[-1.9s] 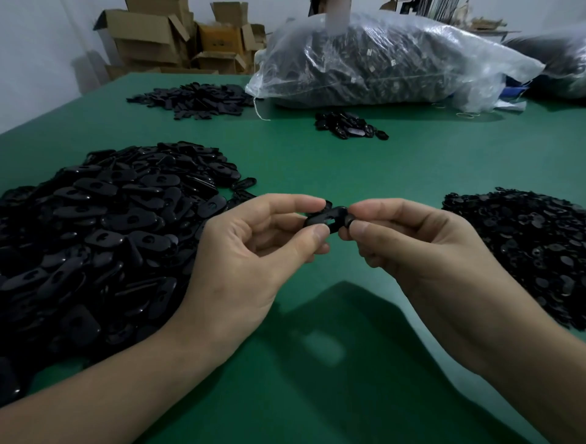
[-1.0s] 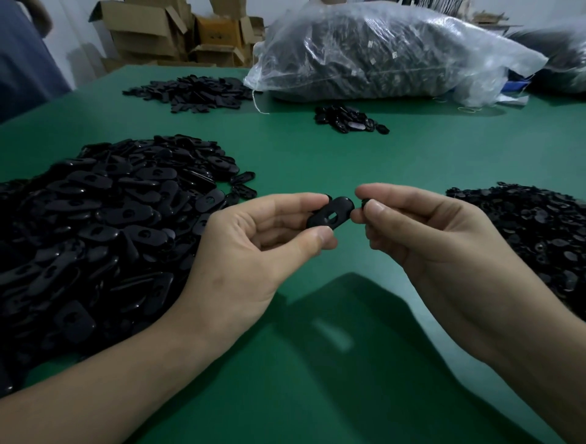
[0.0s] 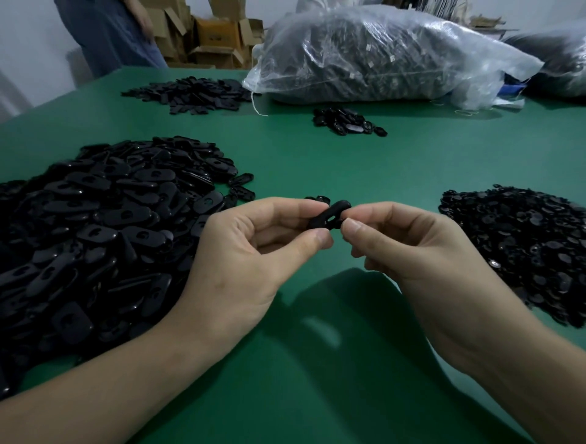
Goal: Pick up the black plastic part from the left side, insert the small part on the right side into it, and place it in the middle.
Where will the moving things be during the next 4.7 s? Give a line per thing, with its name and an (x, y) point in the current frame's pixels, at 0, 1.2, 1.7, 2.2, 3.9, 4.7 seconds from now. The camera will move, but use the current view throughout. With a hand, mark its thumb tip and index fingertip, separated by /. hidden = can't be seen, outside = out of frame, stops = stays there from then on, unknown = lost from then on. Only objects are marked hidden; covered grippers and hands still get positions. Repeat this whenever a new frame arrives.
black oval plastic part: (330, 216) (340, 222) (336, 230) (332, 227) (333, 239) (330, 230)
left hand: (327, 236)/(329, 211) (326, 240)/(331, 224) (334, 245)/(340, 222) (326, 241)/(330, 224) (320, 234)/(331, 222) (321, 238)/(332, 218)
right hand: (353, 231)/(339, 223) (334, 235)/(347, 217) (336, 251)/(333, 240) (336, 246)/(326, 229) (337, 256)/(324, 230) (332, 239)/(335, 231)

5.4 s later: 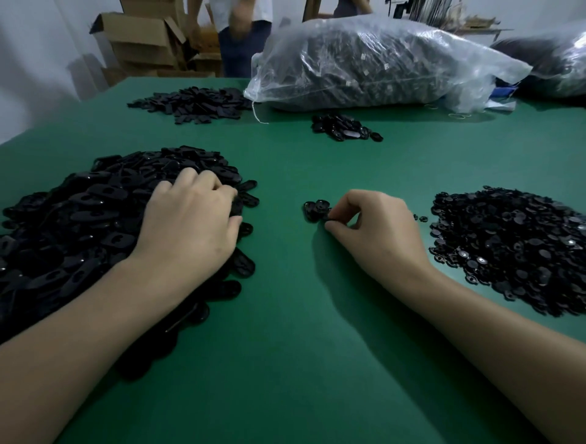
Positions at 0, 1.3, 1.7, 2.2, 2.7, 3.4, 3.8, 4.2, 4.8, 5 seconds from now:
black oval plastic part: (327, 216) (316, 210) stops
black oval plastic part: hidden (285, 211) (310, 242) (299, 238) (319, 231) (326, 235) (326, 238) (327, 239) (332, 242) (334, 243)
small black round insert: hidden hidden (326, 218) (335, 234) (335, 235) (331, 241) hidden hidden hidden hidden
left hand: (237, 211)/(226, 190) (282, 202)/(297, 192) (295, 233)/(298, 225) (293, 225)/(298, 207) (313, 246)/(315, 220) (322, 251)/(324, 229) (323, 253)/(327, 232) (323, 254)/(328, 234) (324, 257)/(329, 239) (323, 256)/(334, 237)
right hand: (330, 221)/(332, 218) (409, 210)/(410, 211) (329, 221)/(335, 220) (340, 241)/(338, 228) (345, 244)/(336, 228) (331, 248)/(339, 242) (331, 250)/(335, 249) (330, 251)/(333, 251) (330, 251)/(346, 231) (337, 258)/(343, 241)

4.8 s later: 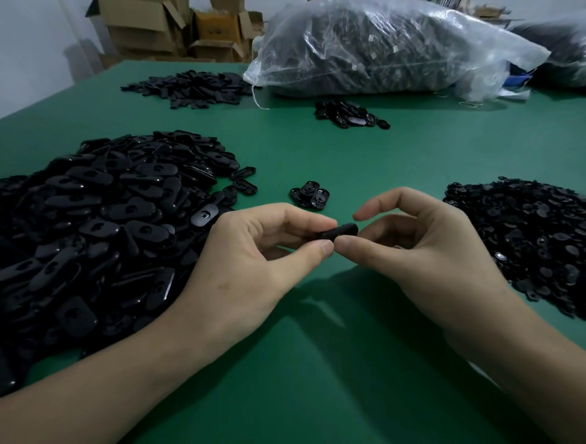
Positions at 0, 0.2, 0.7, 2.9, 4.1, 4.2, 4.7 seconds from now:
black oval plastic part: (337, 233) (340, 234) (329, 231) (344, 248) (329, 213) (328, 211) (328, 202)
left hand: (328, 249)/(334, 230) (327, 248)/(340, 228) (325, 247)/(328, 231) (323, 242)/(338, 233) (236, 206)/(224, 197) (223, 209)/(220, 205) (201, 201)/(226, 193)
right hand: (335, 243)/(353, 220) (344, 251)/(350, 232) (325, 254)/(332, 233) (343, 272)/(352, 241) (333, 221)/(334, 220) (330, 216)/(326, 214) (369, 208)/(369, 195)

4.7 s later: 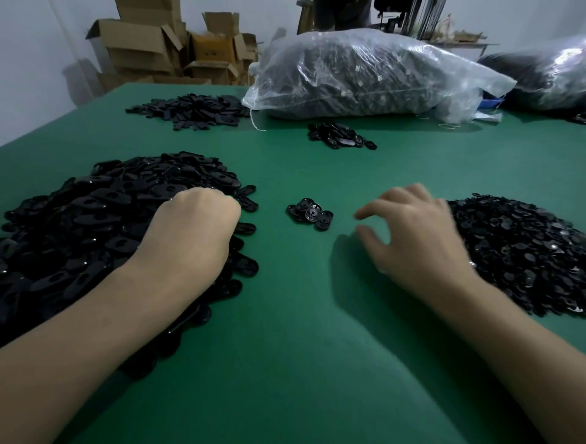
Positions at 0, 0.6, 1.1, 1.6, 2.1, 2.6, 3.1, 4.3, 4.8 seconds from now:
black oval plastic part: hidden (321, 234) (320, 228) (318, 232) (304, 238) (303, 234) (310, 234) (321, 235) (324, 239)
small black round insert: hidden hidden hidden (352, 208) (317, 221) (332, 235) (334, 242) (344, 232) (339, 238)
left hand: (210, 218)/(231, 211) (307, 244)/(321, 216) (312, 234)/(324, 225) (299, 226)/(325, 230) (303, 238)/(316, 224) (313, 246)/(310, 232) (318, 248)/(314, 217) (317, 251)/(320, 235) (319, 254)/(322, 243)
right hand: (359, 223)/(358, 212) (421, 220)/(422, 224) (407, 221)/(410, 223) (350, 216)/(362, 216) (317, 235)/(330, 229) (328, 248)/(333, 224) (334, 256)/(332, 237) (349, 233)/(349, 232) (346, 241)/(344, 241)

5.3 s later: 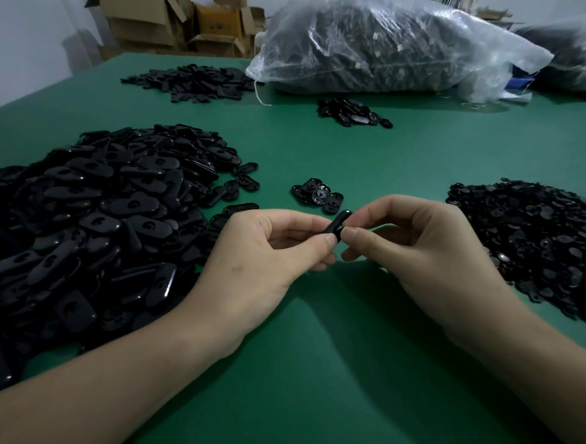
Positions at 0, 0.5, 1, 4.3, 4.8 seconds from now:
black oval plastic part: (338, 224) (342, 228) (351, 231) (352, 237) (339, 234)
left hand: (331, 241)/(336, 231) (334, 244)/(339, 234) (350, 249)/(352, 235) unknown
right hand: (340, 234)/(345, 232) (339, 239)/(354, 230) (358, 254)/(356, 219) (344, 263)/(335, 232) (351, 255)/(342, 236)

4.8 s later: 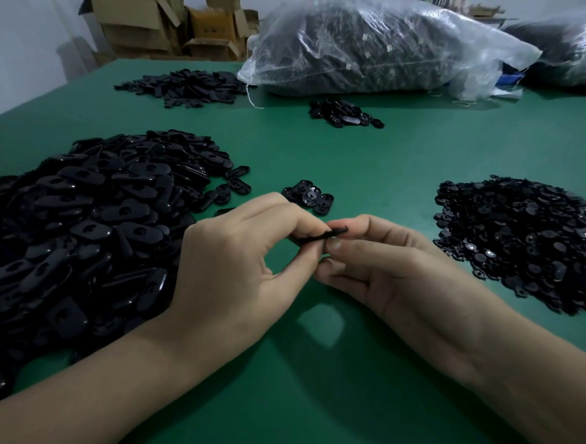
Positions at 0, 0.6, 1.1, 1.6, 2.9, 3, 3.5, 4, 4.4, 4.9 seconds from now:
black oval plastic part: (324, 235) (338, 217) (333, 226) (326, 218) hidden hidden hidden hidden hidden hidden
black oval plastic part: hidden hidden hidden hidden (327, 248) (327, 246) (320, 229) (325, 221) stops
left hand: (314, 232)/(314, 232) (299, 210)/(302, 200) (243, 208)/(250, 199) (250, 209)/(249, 193) (322, 258)/(334, 230) (321, 256)/(333, 228) (322, 247)/(317, 208) (327, 241)/(327, 203) (327, 241)/(325, 209) (326, 243)/(323, 211)
right hand: (335, 256)/(327, 237) (356, 213)/(349, 221) (341, 231)/(342, 228) (332, 240)/(327, 229) (442, 212)/(443, 217) (447, 203)/(444, 209) (357, 219)/(353, 223) (361, 226)/(351, 223) (356, 227)/(363, 228) (354, 236)/(352, 223)

